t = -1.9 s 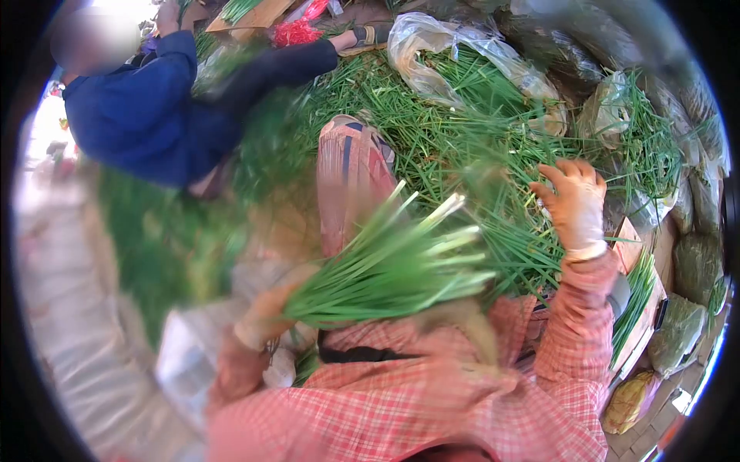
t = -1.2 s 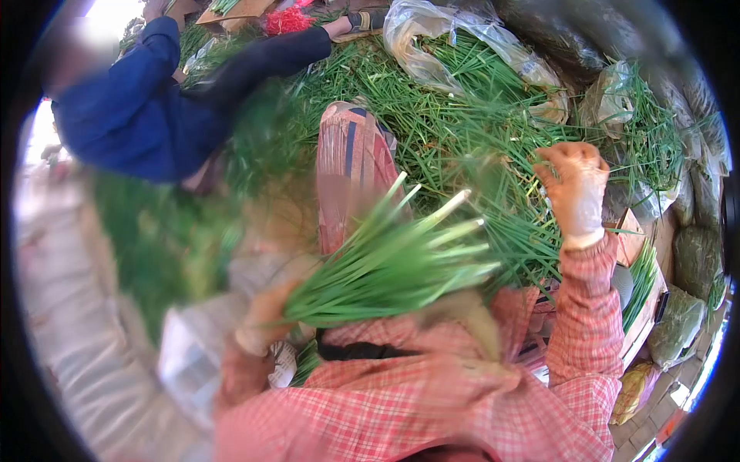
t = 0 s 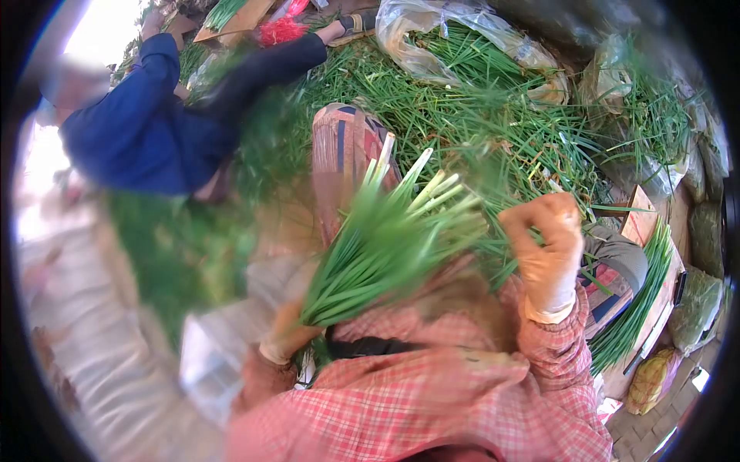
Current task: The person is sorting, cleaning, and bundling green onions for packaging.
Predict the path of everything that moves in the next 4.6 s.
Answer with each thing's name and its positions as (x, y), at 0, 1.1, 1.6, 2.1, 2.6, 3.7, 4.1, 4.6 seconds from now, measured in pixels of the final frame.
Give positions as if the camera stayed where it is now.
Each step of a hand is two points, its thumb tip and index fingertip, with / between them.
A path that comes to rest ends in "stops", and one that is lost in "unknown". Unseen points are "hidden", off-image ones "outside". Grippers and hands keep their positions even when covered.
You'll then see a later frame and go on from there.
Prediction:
bunch of green onions: (379, 248) (371, 240) (369, 241) (370, 237) (372, 240) (367, 196) (562, 111) (667, 204)
left hand: (332, 323)/(328, 300) (343, 328)/(342, 297) (345, 324)/(343, 293) (347, 321)/(344, 294) (345, 323)/(341, 296) (332, 315)/(334, 272) (458, 168)/(451, 91) (537, 194)/(528, 116)
right hand: (503, 223)/(512, 216) (464, 253)/(480, 237) (517, 332)/(494, 314) (514, 305)/(495, 302) (447, 218)/(448, 224) (566, 223)/(579, 202) (572, 159)/(535, 124) (651, 262)/(631, 224)

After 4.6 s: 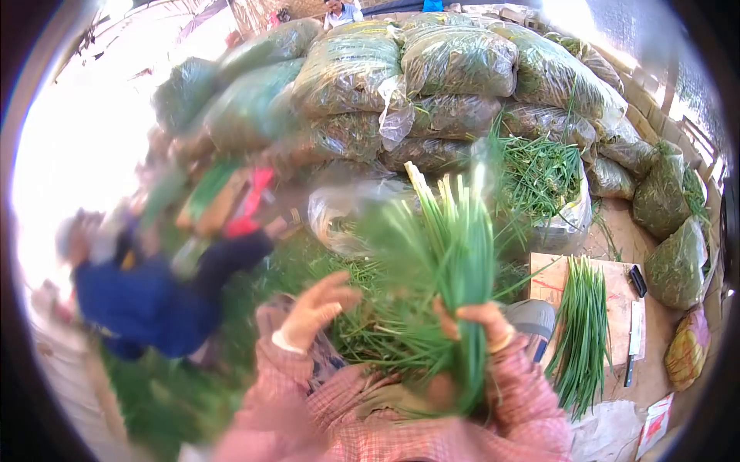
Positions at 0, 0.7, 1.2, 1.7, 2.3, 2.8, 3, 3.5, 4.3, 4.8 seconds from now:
bunch of green onions: (462, 271) (382, 340) (360, 336) (377, 353) (407, 363) (328, 256) (327, 234) (638, 268) (625, 325) (616, 336)
left hand: (346, 315)/(353, 277) (372, 303)/(397, 281) (351, 305)/(383, 294) (392, 311)/(394, 315) (379, 308)/(386, 310) (261, 174)/(263, 166) (246, 152)/(244, 149) (619, 178)/(624, 166) (591, 298)/(591, 290) (557, 290)/(555, 282)
right hand: (463, 313)/(442, 301) (425, 329)/(425, 315) (326, 281)/(337, 295) (353, 365)/(363, 349) (417, 348)/(413, 329) (491, 321)/(491, 306) (500, 315)/(507, 290) (565, 239)/(611, 166) (692, 325)/(696, 306) (623, 290)/(628, 278)

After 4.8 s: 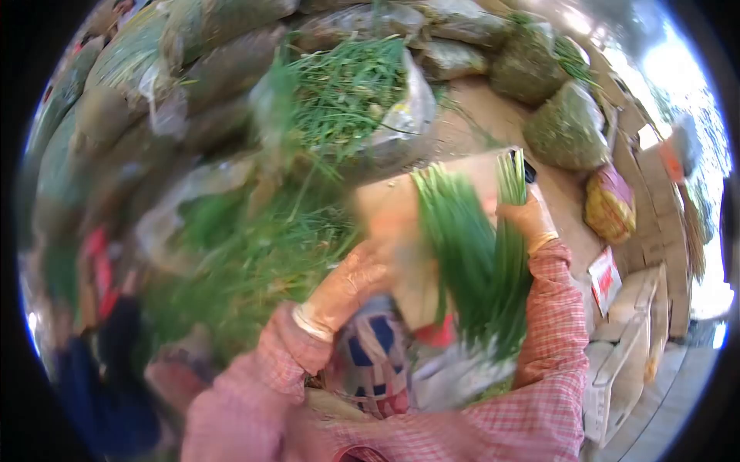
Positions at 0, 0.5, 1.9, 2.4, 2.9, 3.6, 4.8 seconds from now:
bunch of green onions: (511, 266) (466, 221) hidden hidden hidden hidden hidden
bunch of green onions: hidden hidden hidden (195, 251) (187, 252) (203, 277) (227, 340)
left hand: (384, 268)/(386, 241) (306, 296)/(305, 271) (176, 238)/(183, 239) (186, 255)/(189, 255) (188, 261)/(188, 262) (258, 389)/(261, 377) (279, 425)/(283, 428)
right hand: (501, 204)/(506, 185) (469, 151)/(479, 128) (188, 243)/(184, 236) (189, 234)/(187, 234) (190, 260)/(182, 256) (210, 317)/(208, 322) (267, 397)/(253, 376)

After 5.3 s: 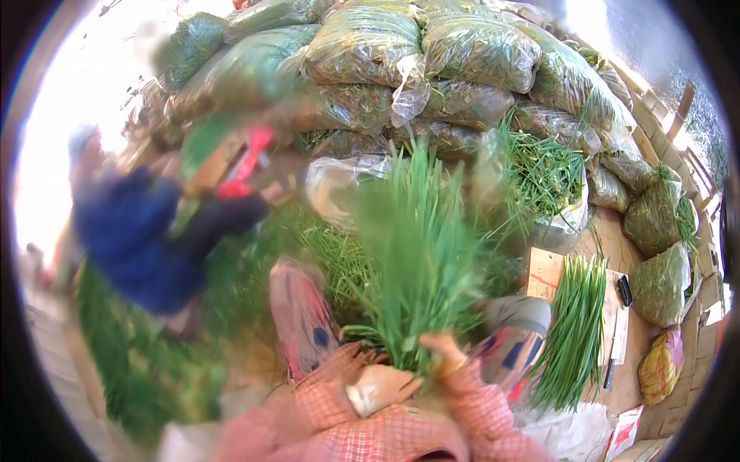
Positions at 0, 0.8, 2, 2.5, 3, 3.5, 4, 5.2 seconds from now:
bunch of green onions: (416, 260) (374, 292) (466, 262) (445, 248) (368, 248) (281, 160) (338, 290) (269, 307)
left hand: (418, 386)/(403, 389) (339, 252)/(371, 237) (477, 184)/(481, 200) (445, 127)/(440, 161) (302, 61)/(282, 113) outside/(161, 18) (241, 110)/(224, 147) (176, 314)/(192, 309)
right hand: (425, 341)/(413, 318) (403, 353)/(395, 319) (493, 317)/(506, 281) (455, 312)/(485, 261) (404, 341)/(399, 330) (440, 338)/(432, 313) (400, 329)/(362, 302) (292, 350)/(275, 335)

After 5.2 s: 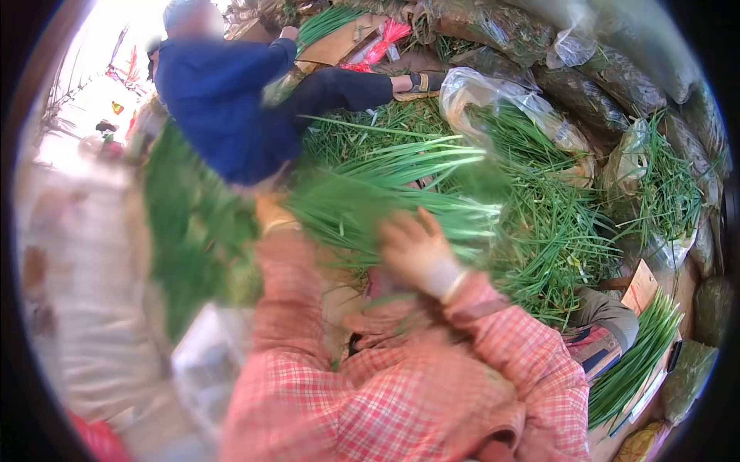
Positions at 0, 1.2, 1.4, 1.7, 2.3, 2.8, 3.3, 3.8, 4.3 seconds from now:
bunch of green onions: (376, 206) (399, 221) (397, 217) (398, 209) (405, 219) (406, 222) (411, 231) (396, 228) (397, 227)
left hand: (259, 189)/(282, 186) (310, 228)/(301, 223) (311, 228)/(301, 222) (307, 228)/(299, 221) (303, 227)/(292, 222) (288, 205)/(293, 204) (283, 199)/(301, 200) (282, 190)/(290, 191) (287, 172)/(294, 184)
right hand: (398, 268)/(386, 245) (589, 266)/(582, 263) (498, 290)/(491, 277) (474, 280)/(473, 282) (582, 265)/(590, 247) (451, 264)/(442, 259) (611, 271)/(604, 278) (466, 233)/(484, 227) (480, 237)/(483, 237)

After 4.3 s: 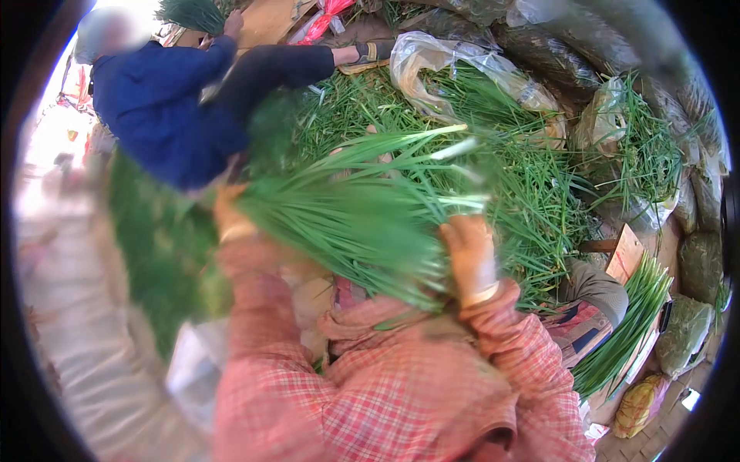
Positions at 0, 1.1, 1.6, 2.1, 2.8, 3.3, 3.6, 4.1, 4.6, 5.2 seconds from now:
bunch of green onions: (353, 219) (359, 224) (279, 148) (567, 240) (625, 257) (593, 277) (587, 296) (570, 312) (563, 310) (548, 281)
left hand: (225, 180)/(233, 193) (232, 155)/(237, 171) unknown
right hand: (446, 226)/(450, 225) (572, 206)/(567, 214) (464, 319)/(414, 292) (561, 198)/(521, 153) (609, 331)/(594, 249) (561, 369)/(554, 299) (574, 378)/(574, 306) (569, 381)/(568, 320) (557, 377)/(550, 325) (509, 348)/(527, 305)

